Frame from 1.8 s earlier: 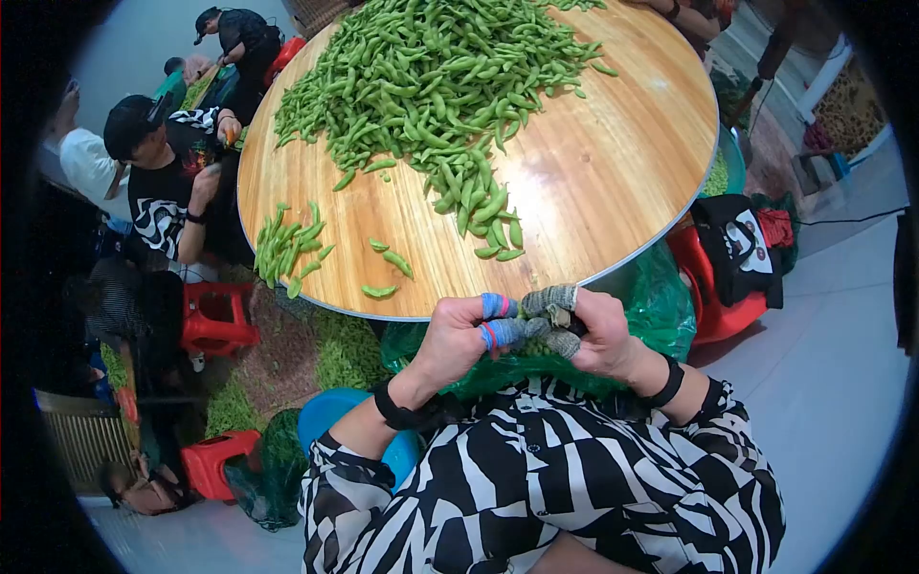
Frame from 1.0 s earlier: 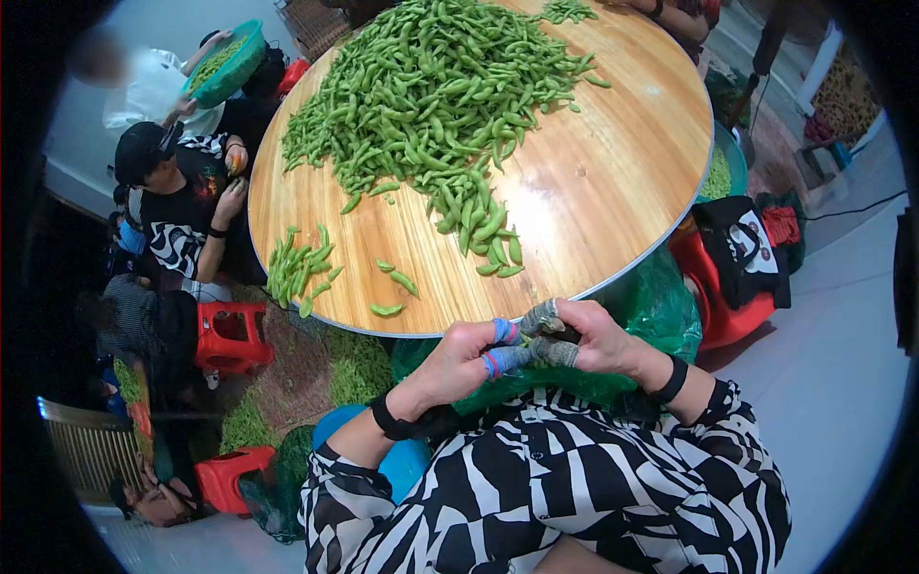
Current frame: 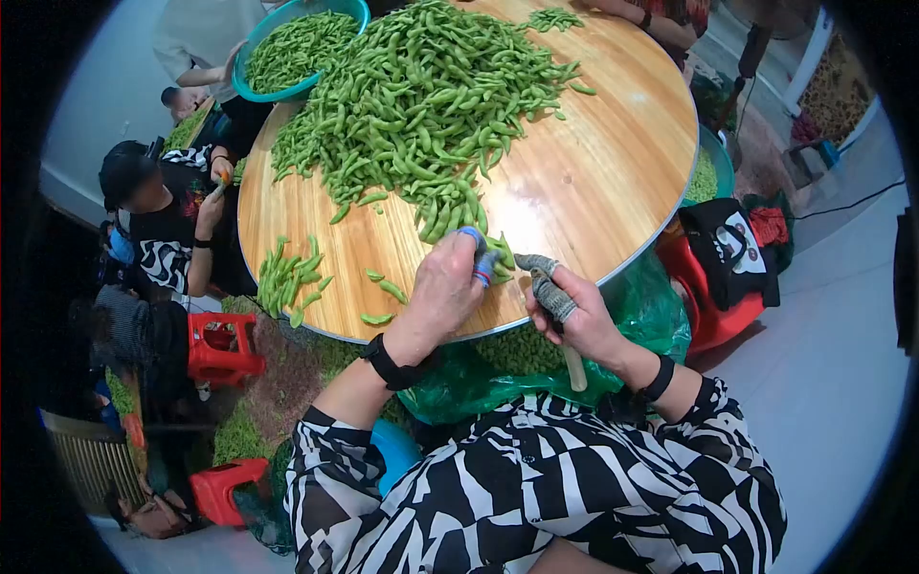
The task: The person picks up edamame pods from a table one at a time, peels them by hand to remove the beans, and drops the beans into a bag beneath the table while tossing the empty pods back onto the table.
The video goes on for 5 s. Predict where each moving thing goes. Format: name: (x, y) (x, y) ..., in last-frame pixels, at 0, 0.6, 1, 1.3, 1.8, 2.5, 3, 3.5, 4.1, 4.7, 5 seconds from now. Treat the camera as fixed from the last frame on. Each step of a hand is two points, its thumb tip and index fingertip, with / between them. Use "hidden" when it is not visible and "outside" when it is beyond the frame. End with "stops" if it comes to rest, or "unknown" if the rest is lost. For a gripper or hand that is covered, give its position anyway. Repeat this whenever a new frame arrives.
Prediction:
small knife with a pale handle: (567, 352) (568, 351) (562, 361) (558, 362) (556, 375) (543, 302) (554, 325) (566, 333) (551, 351) (542, 353) (553, 359)
green edamame pod: hidden (528, 258) (518, 273) (516, 278) (506, 292) (514, 295) (519, 326) (535, 336) hidden hidden hidden
left hand: (477, 255)/(477, 239) (515, 271)/(517, 256) (508, 289)/(508, 278) (496, 295)/(494, 290) (488, 308)/(492, 285) (497, 330)/(506, 310) (507, 332)/(518, 322) (519, 350)/(535, 329) (432, 323)/(435, 309) (421, 303)/(416, 293) (415, 301)/(414, 289)
right hand: (542, 285)/(521, 270) (547, 281)/(523, 264) (539, 293)/(516, 286) (533, 292)/(513, 292) (527, 292)/(505, 300) (515, 313)/(510, 279) (540, 332)/(531, 308) (560, 343)/(557, 322) (550, 356)/(539, 343) (537, 359)/(526, 341) (521, 335)/(508, 305)

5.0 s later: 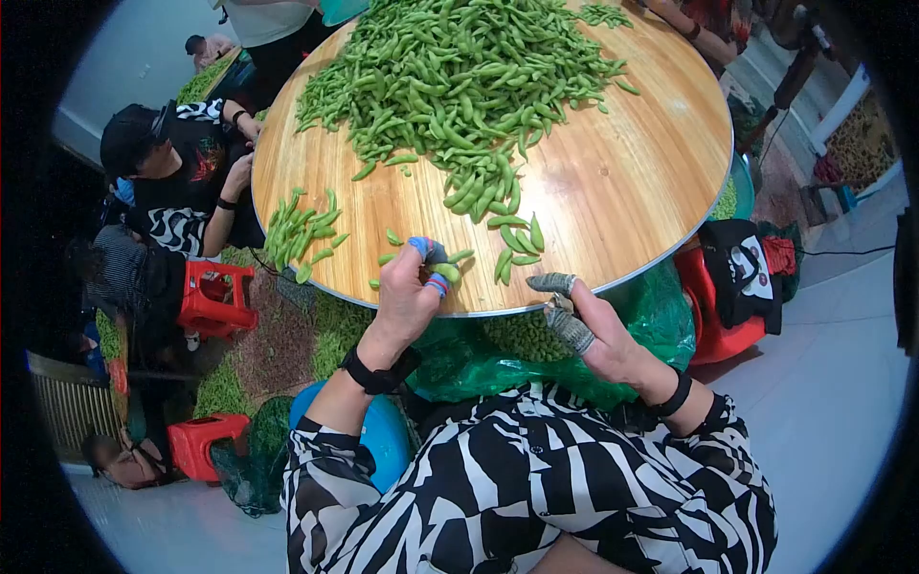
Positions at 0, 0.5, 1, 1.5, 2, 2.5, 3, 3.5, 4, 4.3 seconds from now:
small knife with a pale handle: (574, 348) (593, 363) (572, 366) (571, 370) (581, 369) (581, 376) (576, 367) (589, 291) (584, 296) (581, 299)
green edamame pod: (445, 271) (376, 230) (387, 235) (531, 280) (541, 287) (543, 285) (549, 268) (561, 291) (531, 284) (549, 301)
left hand: (437, 271)/(438, 257) (361, 265)/(369, 244) (384, 257)/(376, 244) (517, 306)/(513, 292) (519, 305)/(513, 288) (510, 305)/(518, 288) (519, 285)/(524, 279) (544, 304)/(545, 294) (532, 299)/(536, 273) (536, 319)/(542, 276)
right hand: (550, 318)/(538, 287) (554, 317)/(539, 288) (541, 308)/(517, 298) (552, 303)/(525, 303) (559, 300)/(533, 305) (566, 277)/(554, 311) (564, 283)/(544, 282) (567, 301)/(562, 280) (568, 307)/(564, 288) (548, 319)/(555, 285)

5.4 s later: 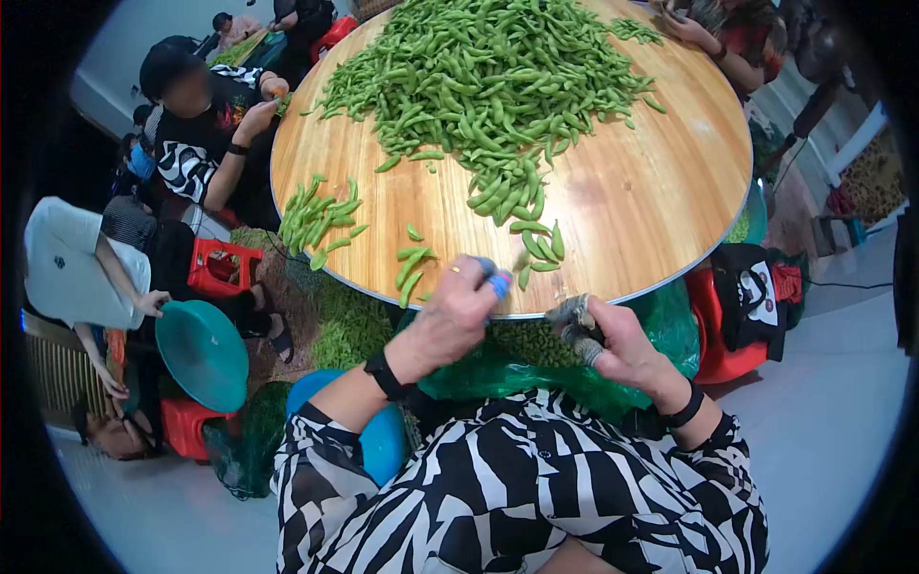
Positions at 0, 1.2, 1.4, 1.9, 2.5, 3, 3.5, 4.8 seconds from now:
small knife with a pale handle: (579, 330) (590, 370) (576, 368) (582, 359) (576, 367) (581, 360) hidden (588, 361)
short green edamame pod: hidden hidden (527, 278) (543, 281) (538, 284) (540, 287) (548, 311) (382, 259)
left hand: (479, 301)/(502, 280) (465, 244)/(471, 234) (518, 273)/(526, 250) (532, 293)/(529, 277) (524, 293)/(518, 278) (521, 295)/(514, 283) (544, 298)/(537, 281) (541, 275)/(535, 266)
right hand: (576, 336)/(560, 318) (560, 310)/(539, 305) (542, 304)/(531, 306) (558, 299)/(542, 277) (560, 299)/(534, 271) (552, 309)/(533, 273) (557, 327)/(547, 292) (582, 279)/(556, 280)

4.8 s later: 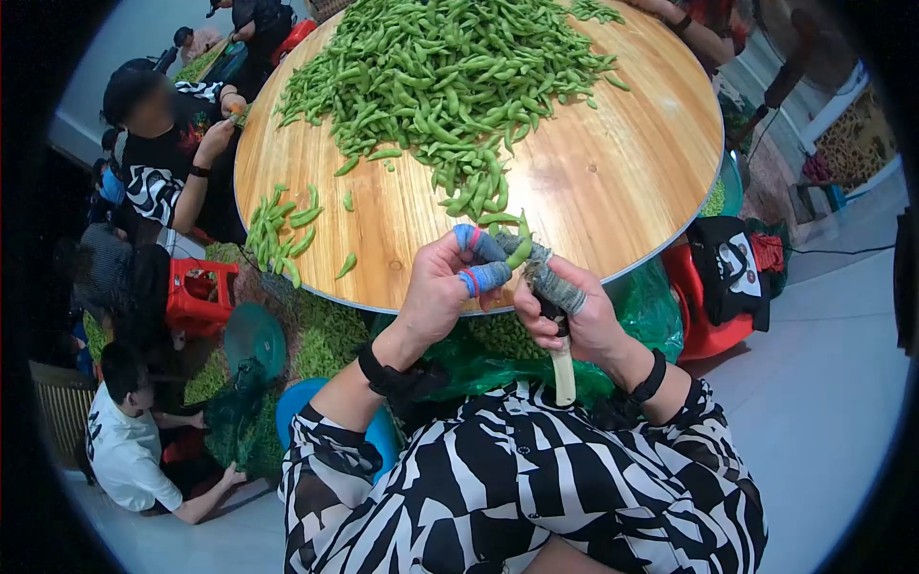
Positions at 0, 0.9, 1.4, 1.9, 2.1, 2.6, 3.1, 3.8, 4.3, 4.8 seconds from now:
small knife with a pale handle: (561, 353) (568, 361) (557, 366) (550, 278) (552, 285) (548, 295) (546, 323) (547, 337) (558, 349) (568, 360)
curved green edamame pod: (520, 250) (528, 269) (510, 274) (523, 276) (522, 286) (525, 305) (526, 320) hidden hidden (388, 222)
left hand: (504, 268)/(498, 260) (501, 277)/(501, 267) (505, 288)/(505, 276) (503, 302)/(509, 288) (497, 315)/(502, 302) (506, 330)/(502, 326) (509, 324)/(525, 316) (394, 300)/(414, 268) (414, 252)/(422, 240) (484, 285)/(491, 272)
right hand: (548, 269)/(520, 273) (550, 270)/(525, 280) (534, 279)/(512, 278) (518, 295)/(528, 250) (526, 306)/(531, 254) (539, 312)/(529, 284) (540, 332)/(537, 299) (549, 344)/(539, 327) (544, 325)/(535, 278) (543, 303)/(525, 266)

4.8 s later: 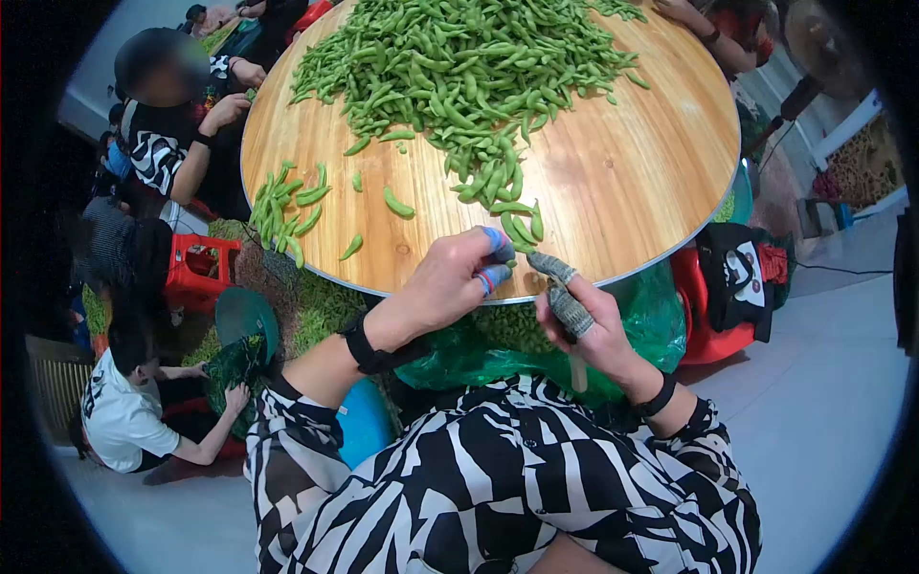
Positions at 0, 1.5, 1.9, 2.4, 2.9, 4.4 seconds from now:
small green edamame pod: (510, 263) (530, 306) (468, 267) (401, 226) stops
left hand: (495, 274)/(502, 262) (526, 282)/(521, 258) (445, 270)/(453, 252) (517, 248)/(518, 243) (511, 222)/(525, 208) (522, 287)/(525, 264)
right hand: (554, 297)/(537, 258) (540, 317)/(526, 276) (567, 319)/(557, 284) (572, 309)/(561, 279) (576, 298)/(562, 269) (567, 273)/(540, 296)

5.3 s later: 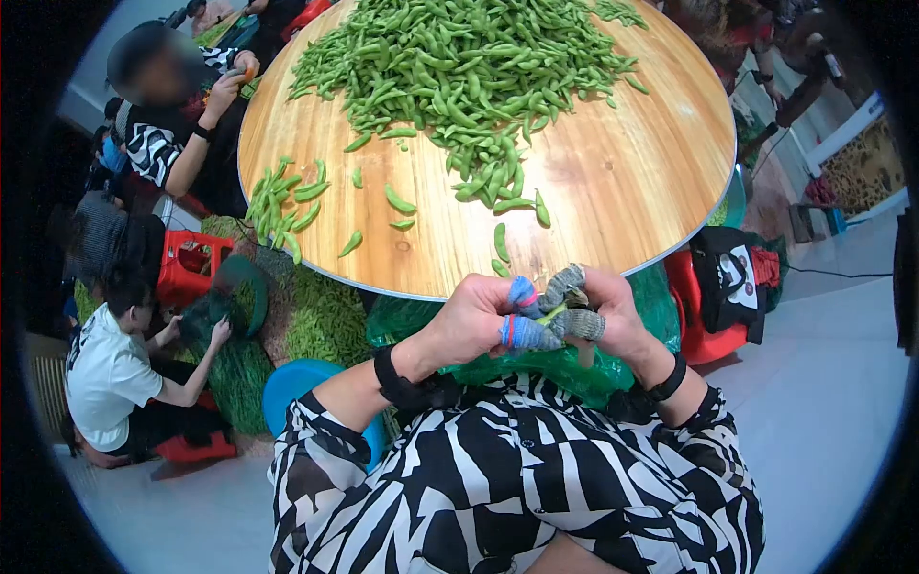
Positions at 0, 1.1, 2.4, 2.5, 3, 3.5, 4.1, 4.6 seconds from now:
small knife with a pale handle: (582, 339) (583, 301) (577, 338) (579, 341) (585, 352) (581, 368) hidden hidden
green edamame pod: (551, 313) (511, 306) (427, 227) stops
green edamame pod: (514, 205) (514, 205) (553, 245) (554, 249) (543, 267) (553, 265) (569, 322) (571, 332)
left hand: (548, 335)/(542, 326) (501, 303)/(498, 294) (534, 249)/(539, 246) (535, 251)/(543, 241) (534, 277)/(530, 263) (535, 268)/(535, 261) (553, 317)/(576, 297) (555, 327)/(567, 296)
right hand: (555, 324)/(548, 298) (572, 317)/(574, 299) (571, 269)/(541, 241) (570, 272)/(540, 243) (565, 275)/(540, 269) (571, 275)/(547, 278) (585, 337)/(571, 305) (586, 341)/(576, 303)

